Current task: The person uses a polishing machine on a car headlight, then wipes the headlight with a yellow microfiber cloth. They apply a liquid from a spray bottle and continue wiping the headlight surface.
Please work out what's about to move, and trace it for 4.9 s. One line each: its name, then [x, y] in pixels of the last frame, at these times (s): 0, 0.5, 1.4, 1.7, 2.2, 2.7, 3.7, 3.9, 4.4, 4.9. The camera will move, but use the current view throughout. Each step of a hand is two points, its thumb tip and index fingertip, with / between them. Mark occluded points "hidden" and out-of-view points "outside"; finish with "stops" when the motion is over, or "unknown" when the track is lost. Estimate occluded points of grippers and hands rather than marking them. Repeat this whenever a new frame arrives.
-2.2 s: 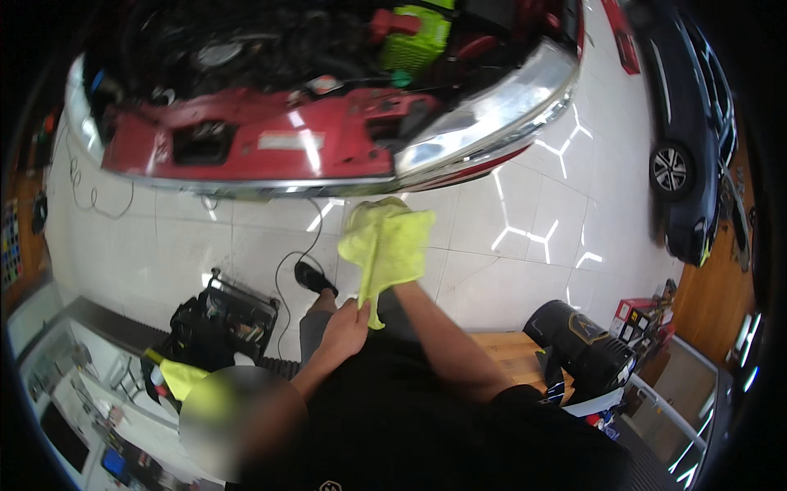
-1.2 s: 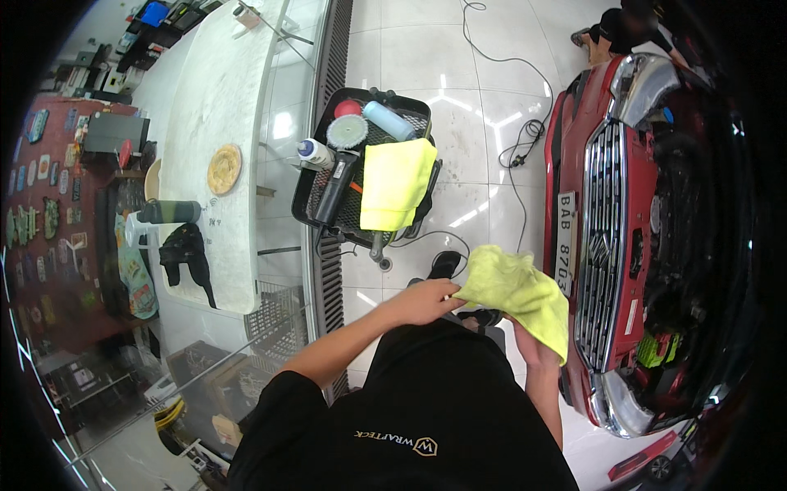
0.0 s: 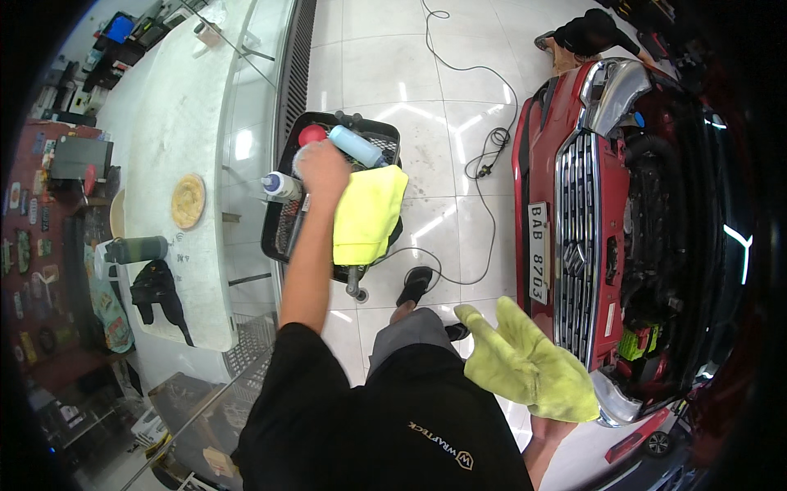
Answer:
yellow microfiber cloth: [529, 363] [523, 339] [545, 394] [548, 396] [541, 389] [516, 349] [547, 380] [565, 399] [580, 459] [568, 465]
white squeeze bottle with blue cap: [280, 185] [282, 197] [615, 461] [618, 457] [608, 456] [299, 208] hidden hidden outside hidden
left hand: [343, 162]/[325, 151] [272, 198]/[262, 191] [588, 434]/[605, 389] [590, 422]/[605, 379] [577, 381]/[592, 354] [284, 193]/[311, 189] [307, 169]/[299, 166] [290, 166]/[286, 164] [579, 463]/[596, 458] [562, 471]/[575, 464]
right hand: [587, 394]/[571, 362] [574, 357]/[548, 325] [544, 398]/[541, 359] [537, 393]/[540, 367] [531, 388]/[538, 365] [557, 360]/[551, 328] [557, 375]/[556, 356] [576, 398]/[581, 378] [581, 455]/[587, 431] [569, 467]/[576, 448]

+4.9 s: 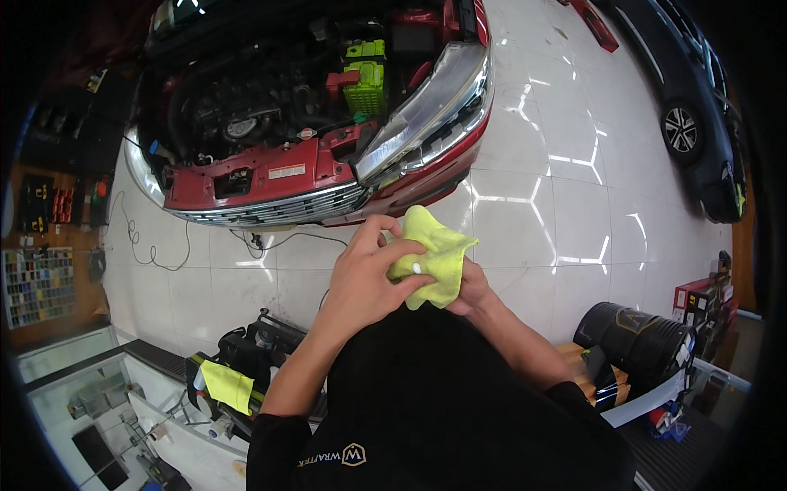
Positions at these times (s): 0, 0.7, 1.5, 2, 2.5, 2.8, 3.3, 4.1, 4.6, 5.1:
yellow microfiber cloth: [430, 257] [392, 208] [395, 195] [432, 170] [425, 169] [426, 160] [423, 157] [435, 145] [429, 153] [437, 144]
left hand: [426, 281]/[420, 252] [372, 237]/[373, 183] [395, 236]/[402, 228] [419, 193]/[415, 176] [406, 182]/[404, 169] [403, 168]/[402, 156] [398, 166]/[401, 154] [351, 152]/[354, 142] [357, 130]/[356, 125] [352, 128]/[359, 125]
right hand: [440, 252]/[410, 235] [404, 214]/[394, 204] [420, 213]/[415, 203] [433, 173]/[431, 170] [419, 169]/[424, 167] [419, 157]/[423, 155] [413, 157]/[420, 154] [427, 142]/[432, 137] [423, 147]/[428, 142] [431, 139]/[435, 134]

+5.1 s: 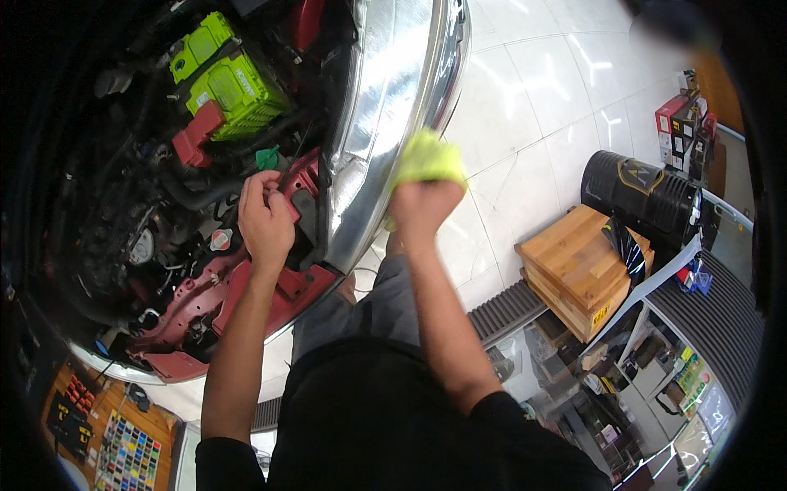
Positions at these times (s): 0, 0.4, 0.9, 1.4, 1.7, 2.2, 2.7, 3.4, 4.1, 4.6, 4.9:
yellow microfiber cloth: [428, 163] [437, 134] [427, 169] [449, 104] [441, 133] [467, 19] [460, 53] outside outside [471, 5] [470, 49]
left hand: [272, 191]/[276, 175] [270, 196]/[272, 175] [269, 194]/[272, 170] [272, 202]/[274, 177] [270, 202]/[272, 175] [275, 206]/[274, 179] [274, 210]/[270, 183] [272, 216]/[268, 188] [272, 215]/[268, 185] [274, 205]/[273, 175] [276, 196]/[274, 165]
right hand: [413, 159]/[416, 145] [416, 155]/[416, 144] [412, 158]/[416, 145] [428, 114]/[431, 104] [423, 119]/[428, 112] [448, 39]/[452, 39] [440, 43]/[446, 34] outside outside/[449, 1] [445, 17]/[454, 25] [449, 52]/[451, 58]

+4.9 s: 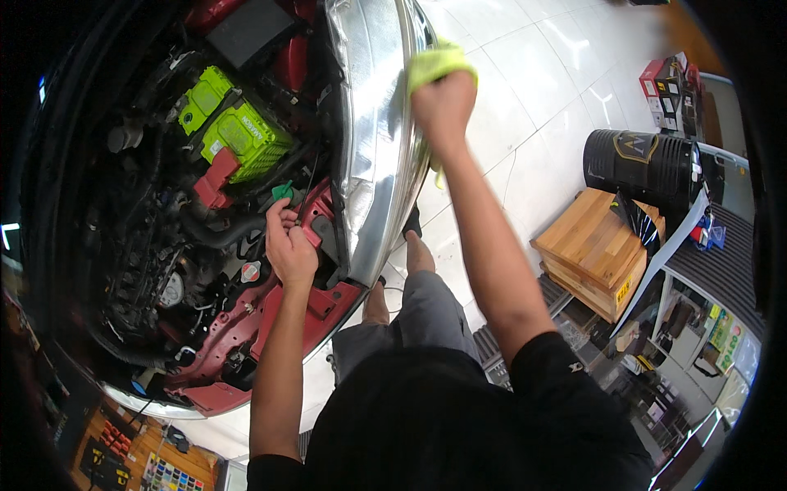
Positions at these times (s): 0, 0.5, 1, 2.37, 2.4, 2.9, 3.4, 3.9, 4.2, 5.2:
yellow microfiber cloth: [439, 66] [439, 76] [436, 87] [439, 70] [438, 62] [424, 79] [427, 101] [424, 139] [418, 177] [404, 166]
right hand: [421, 73]/[425, 78] [424, 88]/[425, 92] [425, 87]/[429, 90] [432, 76]/[429, 83] [432, 76]/[430, 83] [415, 81]/[423, 90] [416, 104]/[418, 102] [419, 132]/[424, 138] [406, 174]/[407, 168] [412, 163]/[411, 164]

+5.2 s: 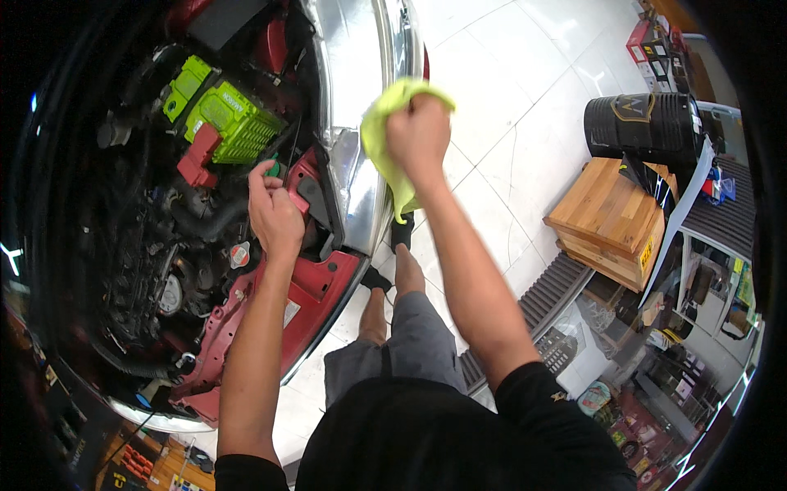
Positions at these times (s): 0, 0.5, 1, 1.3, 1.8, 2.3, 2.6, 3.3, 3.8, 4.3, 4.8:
yellow microfiber cloth: [393, 117] [401, 143] [388, 105] [404, 172] [387, 230] [406, 76] [417, 96] [405, 72] [414, 19] outside [404, 62]
left hand: [278, 190]/[273, 164] [269, 194]/[266, 166] [272, 190]/[269, 164] [271, 189]/[266, 163] [274, 188]/[268, 162] [288, 185]/[278, 159] [297, 183]/[283, 155] [292, 187]/[274, 160] [299, 191]/[281, 159] [291, 193]/[275, 163] [289, 194]/[269, 164]
right hand: [401, 110]/[401, 115] [388, 141]/[388, 142] [394, 103]/[396, 106] [380, 200]/[385, 180] [367, 239]/[373, 223] [393, 104]/[412, 85] [403, 58]/[423, 34] [397, 23]/[410, 6] outside outside [388, 57]/[419, 44]

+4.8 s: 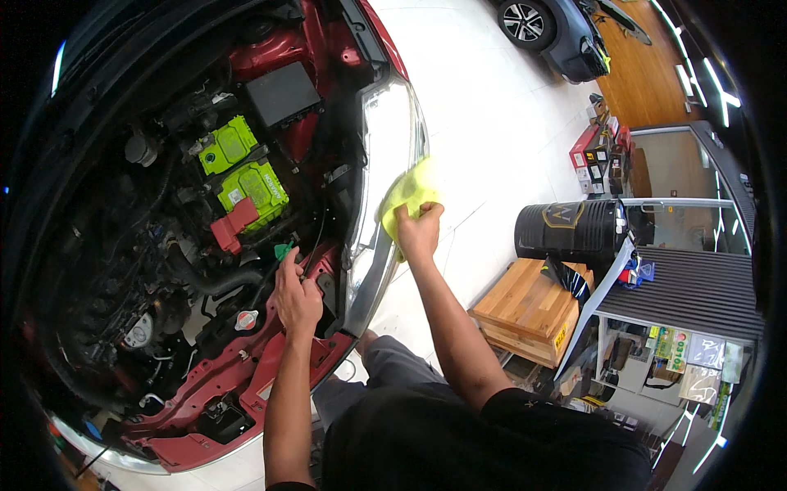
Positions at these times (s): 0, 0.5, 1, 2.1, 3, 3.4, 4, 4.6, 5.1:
yellow microfiber cloth: [411, 196] [404, 180] [395, 213] [366, 303] [431, 219] [483, 370] [542, 408] [550, 435] [575, 406]
left hand: [304, 279]/[293, 250] [299, 282]/[291, 251] [297, 279]/[288, 249] [298, 267]/[284, 238] [395, 420]/[358, 404] [500, 380]/[490, 358] [545, 428]/[545, 423] [551, 432]/[546, 431] [581, 421]/[572, 418]
right hand: [402, 191]/[424, 183] [398, 167]/[429, 167] [382, 236]/[412, 224] [353, 311]/[366, 302] [455, 219]/[431, 217] [487, 334]/[464, 354] [517, 388]/[519, 416] [570, 412]/[552, 413] [582, 383]/[567, 396]

